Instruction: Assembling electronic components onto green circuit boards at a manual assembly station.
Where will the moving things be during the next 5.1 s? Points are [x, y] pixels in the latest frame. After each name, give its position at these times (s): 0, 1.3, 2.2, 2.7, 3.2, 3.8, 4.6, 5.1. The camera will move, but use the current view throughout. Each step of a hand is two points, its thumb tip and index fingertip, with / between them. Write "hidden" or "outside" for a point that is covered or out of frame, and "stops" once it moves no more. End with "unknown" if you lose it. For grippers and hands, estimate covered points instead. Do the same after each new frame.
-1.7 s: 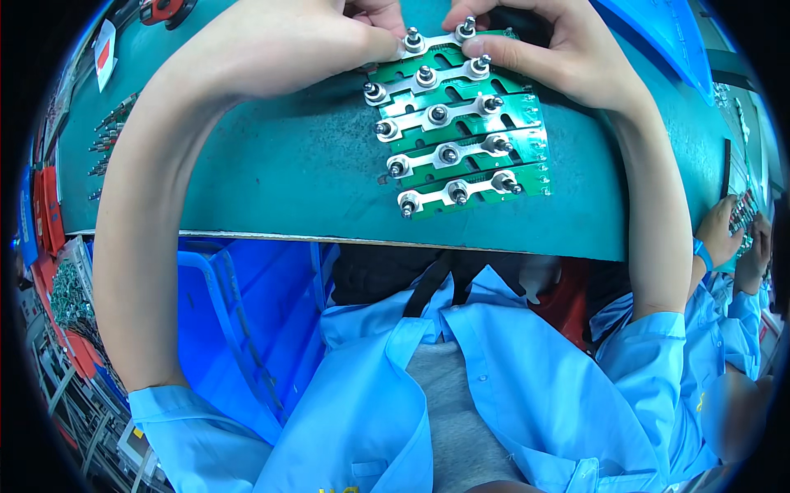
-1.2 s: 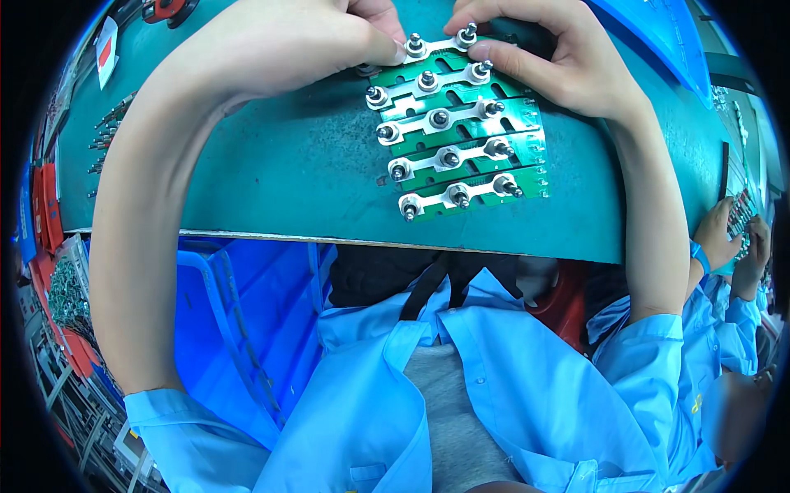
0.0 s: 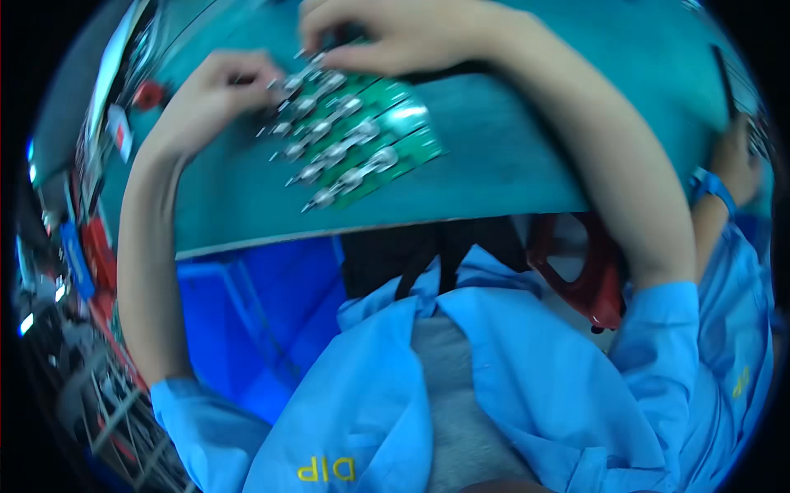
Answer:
five-row green circuit board panel: [352, 133] [350, 130] [557, 47] [637, 61] stops
four-row green circuit board panel: [138, 228] [138, 228] [138, 228] [156, 229] [163, 230] [197, 184] [215, 137] [215, 137]
narrow green circuit board strip: [135, 197] [135, 197] [135, 197] [135, 197] [137, 198] [229, 114] [355, 78] [355, 78]
left hand: [270, 102]/[272, 108] [271, 103]/[279, 97] [159, 172]/[162, 153] [165, 237]/[149, 239] [175, 243]/[154, 242] [211, 210]/[177, 194] [304, 189]/[259, 133] [339, 134]/[338, 95]
right hand: [314, 70]/[307, 62] [325, 48]/[311, 39] [604, 42]/[598, 20] [675, 36]/[664, 8] [161, 176]/[149, 169] [284, 97]/[278, 89] outside outside

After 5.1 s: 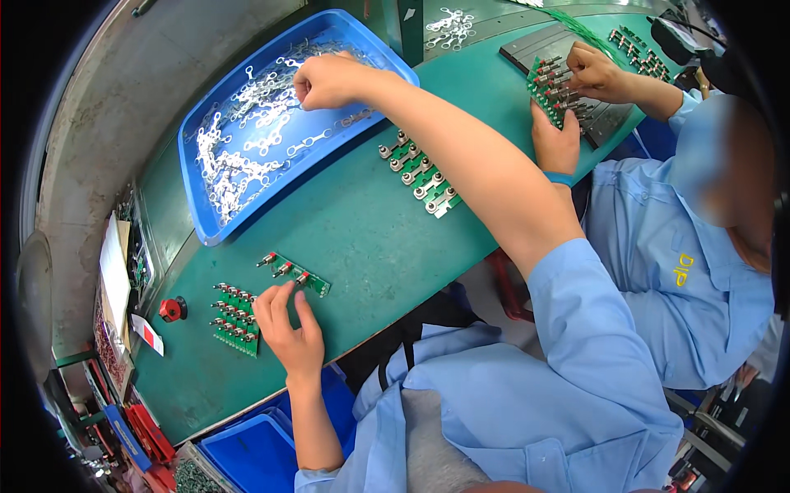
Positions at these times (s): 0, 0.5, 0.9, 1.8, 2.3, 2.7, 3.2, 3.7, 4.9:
narrow green circuit board strip: [295, 274] [316, 271] [338, 270] [321, 278] [321, 278] [321, 278] [319, 272] [317, 277] [330, 267]
three-hole metal link plate: hidden hidden hidden [362, 349] [339, 318] [303, 282] [311, 270] stops
left hand: [303, 301]/[292, 283] [310, 274]/[309, 265] [325, 273]/[322, 262] [360, 348]/[360, 337] [336, 335]/[334, 321] [298, 295]/[296, 282] [301, 283]/[300, 269] [302, 284]/[299, 274] [309, 284]/[308, 279]
right hand: [317, 98]/[313, 103] [296, 103]/[297, 102] [292, 202]/[288, 200] [369, 338]/[353, 339] [360, 313]/[349, 310] [325, 287]/[314, 284] [327, 263]/[326, 261] [329, 262]/[331, 262] [343, 257]/[336, 253]

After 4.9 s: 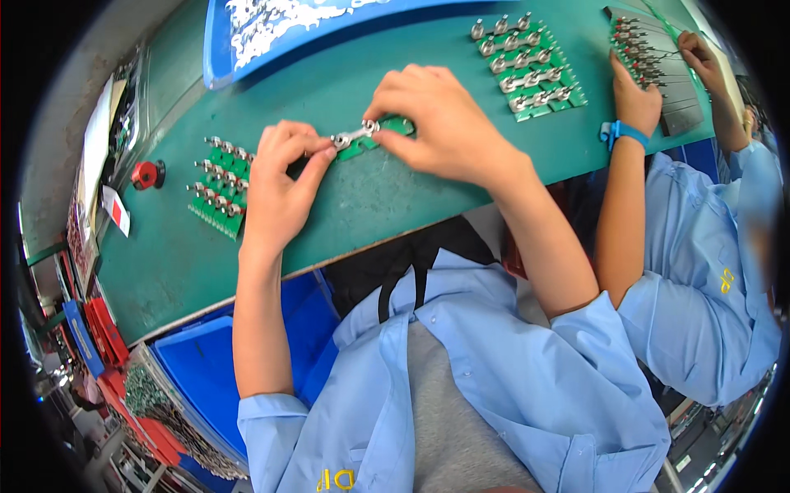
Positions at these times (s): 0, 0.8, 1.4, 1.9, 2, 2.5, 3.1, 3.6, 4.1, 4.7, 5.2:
narrow green circuit board strip: [360, 141] [332, 145] [345, 145] [346, 140] [344, 138] [358, 135] [359, 134] [365, 138] [367, 136] [363, 131] [384, 124]
three-hole metal link plate: [342, 141] [317, 148] [328, 140] [339, 133] [338, 132] [342, 133] [341, 136] [345, 139] [348, 136] [343, 134] [376, 117]
left hand: [327, 155]/[327, 149] [303, 157]/[307, 143] [320, 146]/[320, 134] [312, 151]/[319, 135] [312, 152]/[319, 136] [322, 149]/[329, 136] [329, 149]/[332, 144] [326, 162]/[335, 147] [328, 165]/[339, 144] [330, 163]/[340, 142] [340, 150]/[346, 119]
right hand: [385, 129]/[376, 121] [369, 160]/[366, 153] [443, 141]/[438, 137] [353, 142]/[353, 140] [355, 143]/[357, 140] [354, 142]/[350, 134] [353, 139]/[347, 132] [362, 137]/[358, 128] [374, 127]/[367, 123] [386, 119]/[381, 115] [411, 113]/[411, 111]

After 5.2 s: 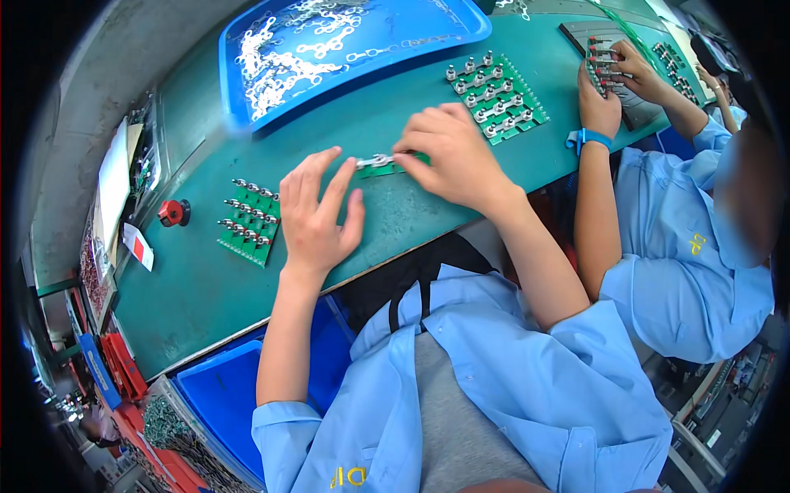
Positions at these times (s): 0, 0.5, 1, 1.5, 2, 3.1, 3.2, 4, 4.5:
four-row green circuit board panel: [251, 222] [251, 222] [251, 222] [251, 222] [248, 226] [307, 216] stops
narrow green circuit board strip: [385, 165] [435, 137] stops
three-hole metal link plate: [378, 160] [429, 131] stops
three-hole metal link plate: hidden hidden hidden [357, 261] [321, 203] [317, 170] [295, 179] [273, 209] [269, 208]
left hand: [351, 189]/[355, 164] [329, 56]/[333, 48] [355, 53]/[354, 49] [356, 252]/[363, 254] [256, 237]/[218, 218] [280, 273]/[270, 245] [270, 265]/[260, 240] [272, 230]/[268, 218] [270, 223]/[270, 212]
right hand: [405, 154]/[405, 152] [447, 180]/[443, 159] [448, 187]/[441, 169] [381, 216]/[357, 216] [340, 211]/[327, 206] [343, 173]/[335, 166] [327, 177]/[319, 170] [292, 188]/[294, 189] [286, 195]/[283, 197]

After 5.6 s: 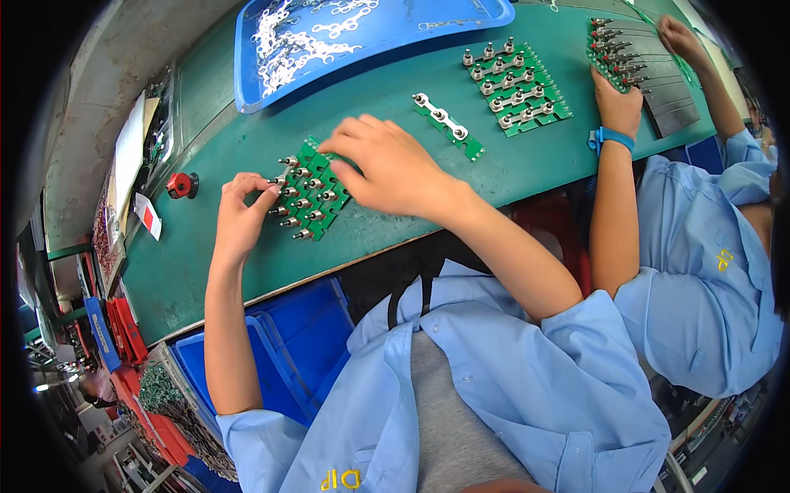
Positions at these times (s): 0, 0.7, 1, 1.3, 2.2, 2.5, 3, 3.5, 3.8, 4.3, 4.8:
four-row green circuit board panel: [310, 191] [363, 187] [369, 184] [374, 185] [371, 184] [371, 181] [362, 185] stops
three-hole metal link plate: [280, 181] [329, 166] [332, 162] [338, 162] [337, 161] [336, 158] [331, 168] stops
three-hole metal link plate: hidden hidden hidden hidden hidden hidden hidden hidden [309, 22] [348, 220] [343, 180]
left hand: [272, 192]/[271, 197] [320, 167]/[314, 168] [317, 171]/[312, 166] [328, 169]/[325, 168] [322, 168]/[319, 169] [325, 169]/[322, 168] [304, 126]/[306, 115] [323, 31]/[326, 28] [311, 26]/[317, 25] [326, 228]/[333, 214] [318, 197]/[318, 181]
right hand: [336, 169]/[326, 153] [408, 193]/[403, 173] [412, 191]/[404, 172] [414, 190]/[404, 168] [415, 191]/[404, 169] [411, 191]/[404, 168] [409, 194]/[405, 167] [409, 195]/[406, 166] [409, 198]/[406, 168] [381, 203]/[366, 196] [369, 168]/[364, 165]

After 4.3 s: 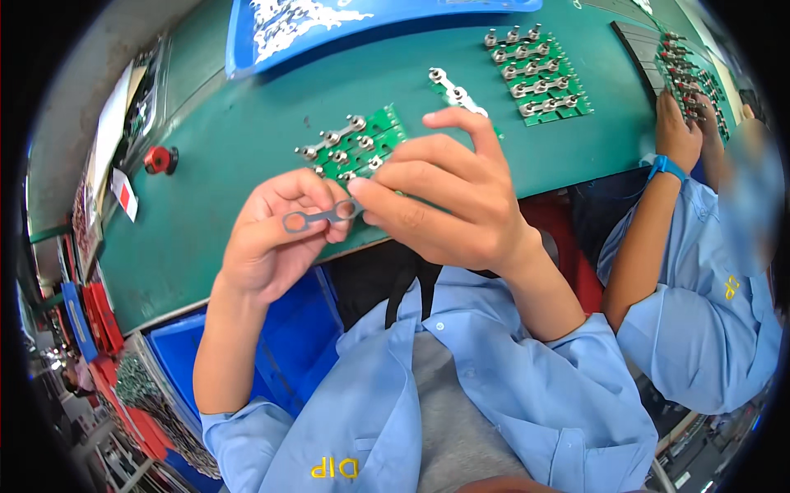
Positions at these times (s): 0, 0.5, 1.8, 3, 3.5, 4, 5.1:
four-row green circuit board panel: [358, 147] [358, 147] [358, 147] [360, 187] [352, 185] [346, 195] [368, 179]
three-hole metal link plate: [343, 211] [338, 162] [324, 170] [340, 165] [340, 168] [334, 175] [346, 168]
left hand: [316, 220]/[325, 202] [307, 182]/[307, 163] [311, 187]/[309, 174] [346, 211]/[337, 184] [349, 214]/[335, 184] [349, 223]/[338, 190] [350, 225]/[344, 183]
right hand: [384, 192]/[368, 182] [369, 150]/[364, 146] [352, 142]/[352, 142] [352, 148]/[357, 144] [352, 158]/[359, 157] [363, 170]/[356, 166] [395, 156]/[391, 156]

